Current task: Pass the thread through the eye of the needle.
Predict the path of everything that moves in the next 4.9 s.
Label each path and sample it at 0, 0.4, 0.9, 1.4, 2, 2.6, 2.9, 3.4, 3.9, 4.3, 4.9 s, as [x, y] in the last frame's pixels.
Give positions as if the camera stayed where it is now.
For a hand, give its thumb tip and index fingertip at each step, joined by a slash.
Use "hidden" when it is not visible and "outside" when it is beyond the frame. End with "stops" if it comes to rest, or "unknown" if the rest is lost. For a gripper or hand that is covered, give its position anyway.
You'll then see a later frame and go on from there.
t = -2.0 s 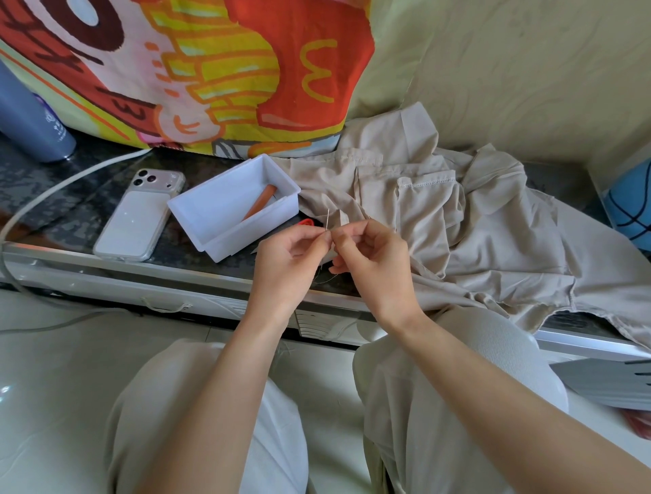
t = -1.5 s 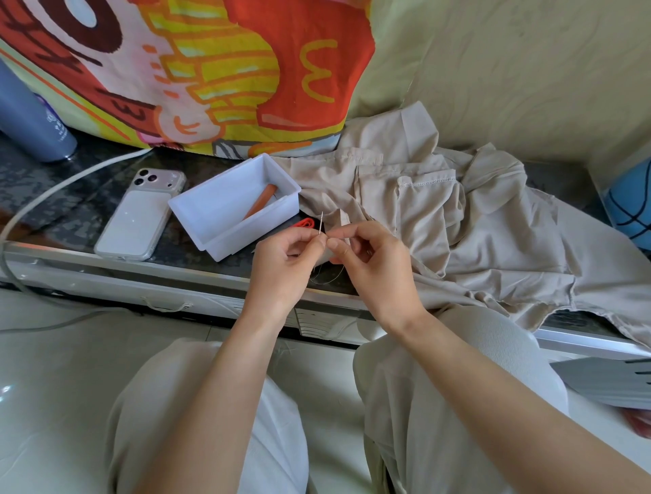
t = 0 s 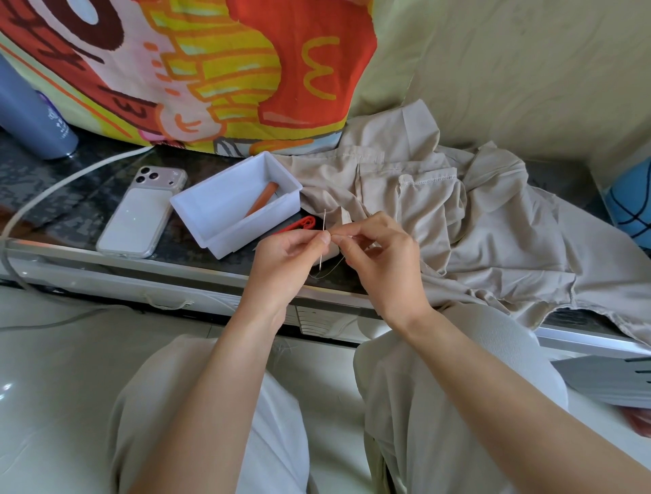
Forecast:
sewing needle: [324, 224] [324, 221] [336, 228] [340, 230] [343, 231] [344, 232] [346, 232] [346, 233] [347, 232] [346, 233] hidden
left hand: [327, 228]/[336, 235] [329, 229]/[335, 223] [339, 231]/[341, 231] [341, 234]/[349, 231] [343, 238]/[349, 234] [347, 239]/[351, 238] stops
right hand: [335, 234]/[326, 230] [344, 226]/[337, 229] [355, 218]/[349, 218] [349, 221]/[346, 219] [351, 221]/[348, 222] [351, 222]/[348, 222] [351, 222]/[348, 223] [353, 223]/[350, 224] [355, 222]/[352, 224] [353, 223]/[350, 225] [347, 226]/[344, 226]

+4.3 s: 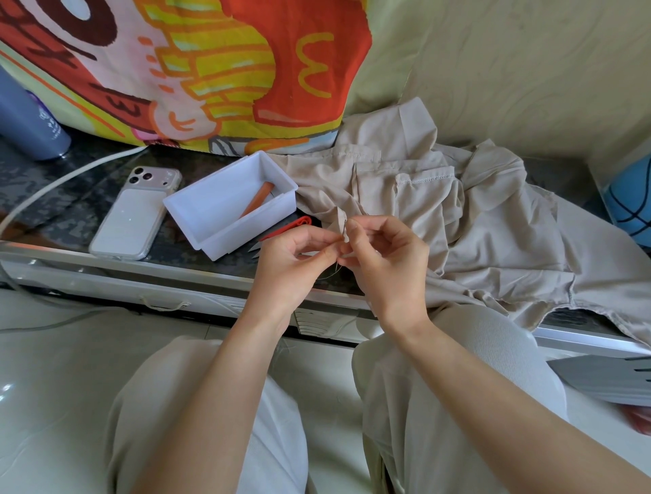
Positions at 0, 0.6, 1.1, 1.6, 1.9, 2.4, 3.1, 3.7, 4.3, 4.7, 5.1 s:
white thread: [331, 275] [330, 275] [332, 277] [333, 238] [331, 241] [334, 231] [326, 238] [331, 231] [331, 278] [327, 276] [322, 229]
left hand: [347, 242]/[347, 241] [346, 241]/[346, 243] [336, 238]/[342, 238] [329, 236]/[333, 238] [324, 242]/[326, 242] [328, 230]/[335, 232] [320, 240]/[322, 240] [325, 229]/[332, 233] [318, 227]/[325, 237] [318, 225]/[325, 233] [311, 213]/[316, 224]
right hand: [348, 224]/[345, 226] [342, 227]/[339, 227] [346, 224]/[339, 229] [337, 232]/[330, 239] [330, 234]/[325, 240] [337, 228]/[328, 235] [329, 234]/[322, 240] [332, 232]/[323, 237] [331, 232]/[326, 236] [329, 231]/[322, 234] [335, 230]/[330, 232]

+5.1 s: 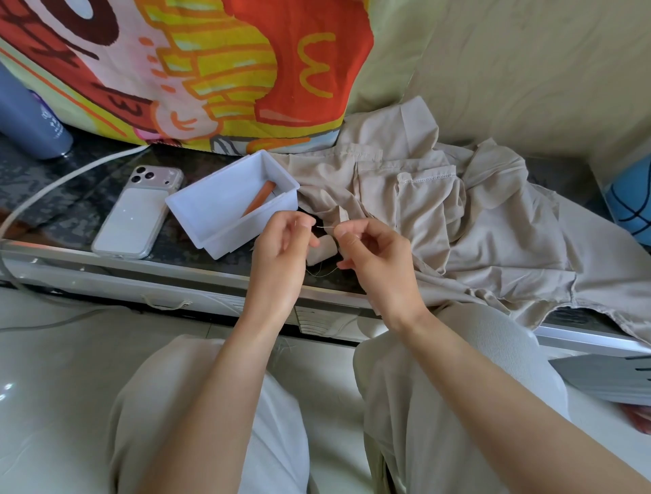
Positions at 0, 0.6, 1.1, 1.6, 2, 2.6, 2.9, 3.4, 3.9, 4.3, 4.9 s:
white thread: [323, 228] [311, 237] [271, 279] [256, 290] [229, 265] [222, 269] [221, 271] [227, 268] [229, 269] [256, 272] [289, 276]
red thread snips: [300, 223] [300, 223] [300, 223] [274, 239] [274, 286] [243, 300] [255, 320] [245, 301] [250, 298] [270, 297] [281, 234]
left hand: [312, 212]/[318, 223] [301, 228]/[306, 233] [226, 238]/[228, 244] [216, 245]/[217, 253] [212, 246]/[213, 252] [208, 254]/[209, 257] [207, 252]/[208, 257] [214, 260]/[217, 267] [214, 263]/[218, 268] [198, 253]/[204, 256] [243, 271]/[247, 249]
right hand: [336, 228]/[331, 231] [320, 238]/[314, 234] [260, 183]/[250, 190] [281, 241]/[283, 223] [268, 264]/[252, 281] [245, 278]/[218, 299] [255, 292]/[229, 315] [248, 276]/[220, 295] [249, 277]/[228, 295] [267, 269]/[241, 296] [280, 234]/[279, 221]

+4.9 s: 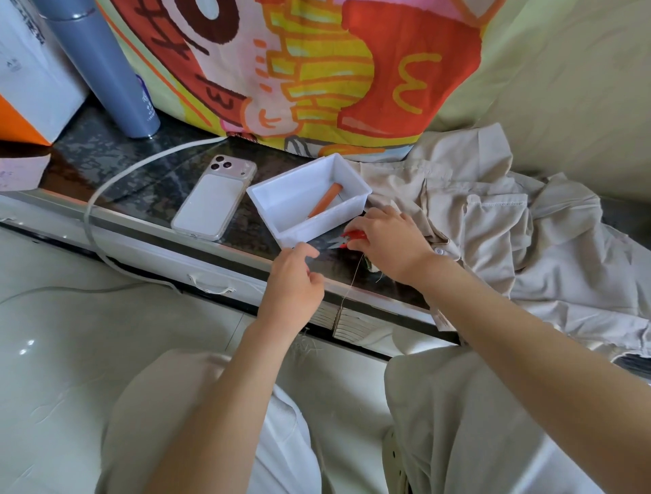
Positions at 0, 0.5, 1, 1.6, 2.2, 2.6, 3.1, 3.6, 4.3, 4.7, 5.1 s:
sewing needle: hidden hidden hidden hidden [352, 274] hidden hidden hidden [351, 252] [359, 270] [369, 271]
white thread: [353, 279] [347, 294] [355, 281] [372, 246] [369, 257] [376, 259] [373, 250] [376, 255] [370, 241] [379, 241] [384, 248]
red thread snips: [349, 237] [370, 234] stops
left hand: [311, 267]/[316, 247] [297, 266]/[311, 251] [358, 279]/[356, 278] [350, 252]/[354, 257] [364, 251]/[374, 254] [368, 250]/[380, 256] [369, 246]/[380, 254] [373, 246]/[383, 252] [348, 256]/[376, 232] [362, 243]/[368, 230] [375, 244]/[389, 247]
right hand: [349, 237]/[346, 225] [362, 293]/[349, 282] [362, 263]/[365, 270] [406, 235]/[403, 237] [369, 255]/[369, 258] [364, 272]/[360, 234] [373, 252]/[371, 253] [371, 261]/[368, 237] [389, 234]/[386, 242] [393, 238]/[390, 246] [391, 246]/[388, 253]

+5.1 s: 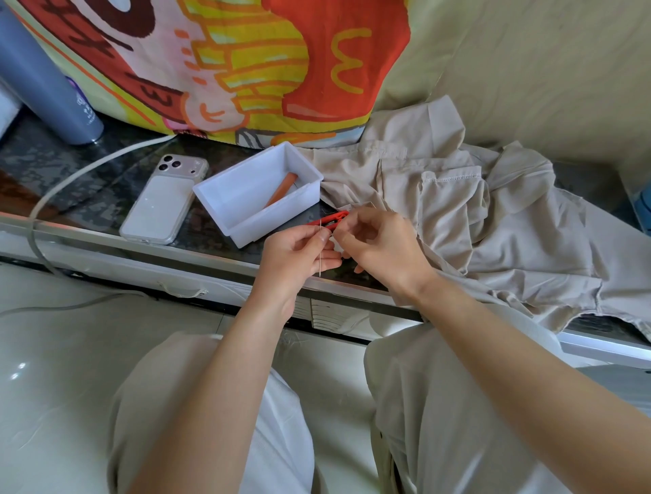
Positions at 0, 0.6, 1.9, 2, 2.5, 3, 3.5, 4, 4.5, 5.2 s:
sewing needle: [320, 260] [319, 260] [330, 252] [329, 251] [330, 251] [331, 252] [332, 251] [332, 251] [331, 251] hidden
white thread: [332, 234] [328, 235] [337, 223] [337, 222] [338, 222] [338, 261] [339, 260] [338, 259] [337, 259] [339, 219]
left hand: [325, 231]/[337, 232] [324, 231]/[334, 235] [333, 226]/[338, 224] [333, 227]/[338, 223] [333, 226]/[342, 223] [331, 225]/[346, 222] [334, 225]/[347, 220] [335, 227]/[345, 221] [339, 226]/[347, 222] [338, 223]/[347, 215]
right hand: [340, 232]/[336, 239] [328, 235]/[326, 235] [343, 219]/[338, 222] [343, 219]/[338, 221] [344, 221]/[337, 224] [344, 221]/[337, 224] [344, 221]/[339, 222] [344, 222]/[338, 223] [342, 221]/[337, 222] [345, 215]/[340, 217]

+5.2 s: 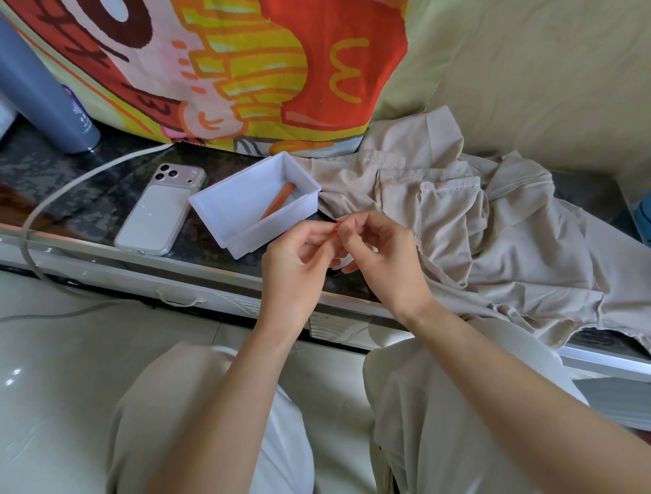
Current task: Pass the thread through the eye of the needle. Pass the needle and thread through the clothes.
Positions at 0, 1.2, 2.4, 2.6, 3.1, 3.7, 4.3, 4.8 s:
sewing needle: hidden hidden [328, 229] [328, 235] [341, 237] [359, 232] hidden hidden
white thread: [337, 232] [327, 235] [306, 221] [314, 239] [327, 254] [357, 238] [400, 259] [386, 236]
left hand: [336, 236]/[344, 228] [317, 228]/[327, 232] [289, 209]/[302, 215] [287, 216]/[294, 224] [321, 241]/[336, 247] [344, 228]/[357, 222] [396, 266]/[403, 266] [363, 245]/[369, 252]
right hand: [343, 228]/[337, 229] [334, 232]/[327, 238] [337, 236]/[345, 219] [335, 238]/[341, 227] [354, 222]/[347, 217] [370, 230]/[363, 227] [405, 226]/[396, 227] [430, 218]/[420, 216]

